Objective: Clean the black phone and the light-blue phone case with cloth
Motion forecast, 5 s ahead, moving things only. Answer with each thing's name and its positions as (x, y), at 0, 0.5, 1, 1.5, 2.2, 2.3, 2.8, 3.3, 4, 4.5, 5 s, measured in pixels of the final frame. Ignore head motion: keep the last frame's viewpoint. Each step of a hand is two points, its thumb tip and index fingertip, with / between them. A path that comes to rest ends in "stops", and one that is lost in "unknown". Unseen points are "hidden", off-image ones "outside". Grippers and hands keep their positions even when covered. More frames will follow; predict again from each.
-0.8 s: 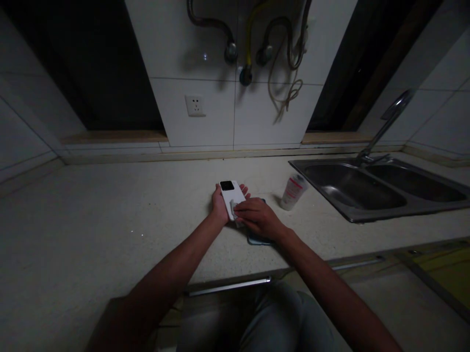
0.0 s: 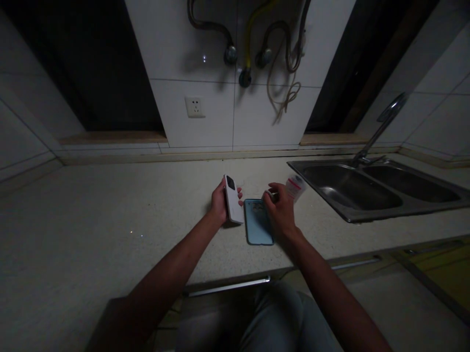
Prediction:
black phone with white back: (233, 199) (238, 212) (243, 215) (243, 213) (244, 207) (245, 208) (245, 206) (245, 204) (245, 202) (245, 204) (249, 207)
light-blue phone case: (258, 221) (258, 221) (258, 221) (259, 219) (247, 210) (247, 211) (246, 209) (245, 207) (246, 205) (246, 207) (250, 210)
left hand: (226, 179)/(235, 186) (249, 194)/(245, 199) (246, 201)/(240, 194) (241, 200)/(239, 191) (237, 195)/(240, 184) (240, 197)/(241, 184) (239, 189)/(243, 192) (239, 186)/(240, 194) (238, 193)/(240, 196) (239, 193)/(241, 197) (240, 189)/(244, 197)
right hand: (266, 194)/(267, 188) (270, 206)/(270, 200) (270, 212)/(271, 208) (260, 204)/(261, 205) (247, 203)/(247, 199) (247, 203)/(247, 201) (252, 198)/(250, 200) (249, 211)/(252, 210) (252, 201)/(252, 205) stops

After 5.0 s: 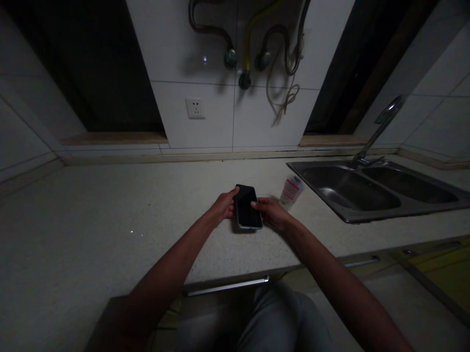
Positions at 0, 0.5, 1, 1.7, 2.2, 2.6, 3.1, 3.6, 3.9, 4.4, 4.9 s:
black phone with white back: (248, 207) (246, 208) (244, 203) (242, 207) (238, 214) (237, 216) (237, 216) (237, 216) (238, 217) (232, 214) (232, 214)
light-blue phone case: (249, 210) (247, 210) (244, 205) (242, 210) (239, 217) (238, 218) (238, 218) (238, 218) (239, 219) (232, 217) (232, 217)
left hand: (239, 190)/(243, 198) (231, 190)/(234, 194) (228, 185)/(230, 191) (230, 192)/(229, 194) (230, 197)/(230, 201) (225, 193)/(223, 201) (214, 193)/(213, 198) (228, 196)/(217, 205) (242, 208)/(223, 206) (239, 205)/(225, 203) (243, 214)/(228, 200)
right hand: (250, 205)/(252, 208) (247, 206)/(247, 200) (248, 218)/(245, 204) (251, 202)/(248, 204) (253, 205)/(250, 207) (252, 208)/(249, 209) (260, 196)/(259, 199) (257, 197)/(259, 200) (255, 197)/(257, 200) stops

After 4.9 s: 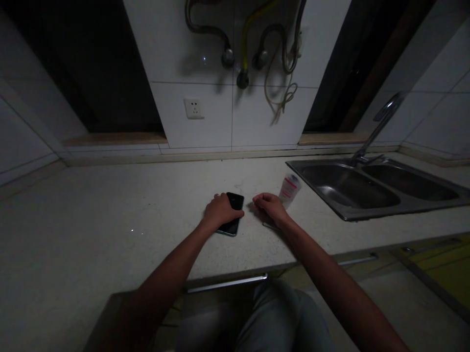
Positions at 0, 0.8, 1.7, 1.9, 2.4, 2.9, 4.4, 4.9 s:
black phone with white back: (231, 213) (224, 200) (231, 204) (232, 204) (232, 205) (232, 203) (233, 202) (238, 196)
light-blue phone case: (231, 216) (225, 203) (231, 207) (232, 207) (232, 208) (233, 206) (233, 204) (239, 198)
left hand: (242, 213)/(227, 199) (220, 184)/(228, 186) (223, 182)/(239, 192) stops
right hand: (253, 198)/(255, 202) (252, 198)/(254, 203) (252, 199)/(252, 202) (252, 199)/(253, 203) (252, 199)/(254, 203) (252, 198)/(253, 202) (244, 204)/(239, 214) (249, 199)/(243, 206)

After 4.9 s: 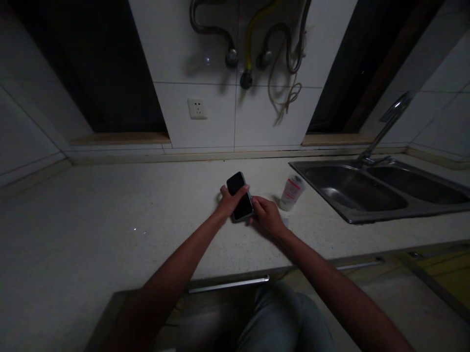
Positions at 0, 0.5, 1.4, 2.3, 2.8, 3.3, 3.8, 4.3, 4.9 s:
black phone with white back: (240, 197) (240, 197) (239, 199) (235, 195) (226, 190) (217, 194) (213, 192) (213, 199) (213, 199)
light-blue phone case: (242, 198) (242, 197) (234, 192) (258, 188) (254, 193) (240, 203) stops
white and pink cleaner tube: (292, 193) (292, 193) (292, 193) (292, 193) (292, 193) (292, 193) (292, 193) (293, 189) (270, 192)
right hand: (251, 199)/(246, 207) (250, 203)/(245, 206) (243, 209)/(240, 200) (275, 186)/(268, 194) (261, 199)/(264, 194) (249, 211)/(249, 204) (271, 199)/(268, 196) (281, 188)/(294, 184) (275, 188)/(273, 189)

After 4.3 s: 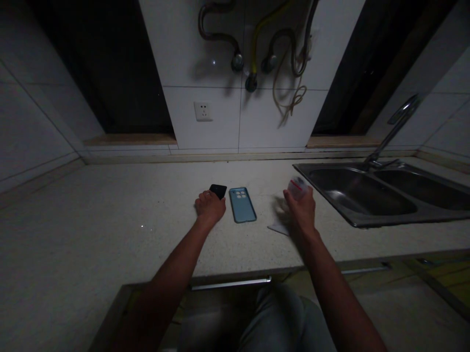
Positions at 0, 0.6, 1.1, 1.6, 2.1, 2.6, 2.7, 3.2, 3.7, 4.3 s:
small white cloth: (279, 227) (279, 227) (279, 227) (279, 227) (279, 227) (279, 227) (281, 225) (281, 220) (264, 210) (263, 210)
white and pink cleaner tube: (297, 191) (273, 194) (270, 197) (271, 196) (273, 195) (299, 196) (299, 201) (298, 200) (295, 195) (292, 189)
left hand: (223, 199)/(209, 192) (260, 202)/(250, 187) (257, 200)/(257, 199) unknown
right hand: (284, 189)/(298, 186) (278, 189)/(276, 190) (275, 189)/(270, 193) (277, 190)/(272, 192) (282, 189)/(279, 188) (309, 189)/(303, 187) (307, 191)/(299, 189) (307, 189)/(298, 190) unknown

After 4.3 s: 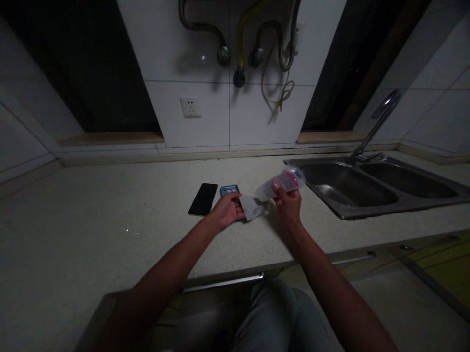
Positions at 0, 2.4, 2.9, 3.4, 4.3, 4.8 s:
light-blue phone case: (230, 194) (230, 194) (230, 194) (230, 194) (230, 203) (229, 209)
small white cloth: (251, 207) hidden (233, 210) (238, 198) (235, 193) (240, 196)
white and pink cleaner tube: (281, 185) (263, 194) (274, 188) (279, 186) (278, 189) (278, 189)
right hand: (274, 186)/(281, 179) (253, 201)/(255, 190) (262, 191)/(271, 182) (272, 188)/(287, 180) (241, 186)/(238, 184) (243, 186)/(243, 184)

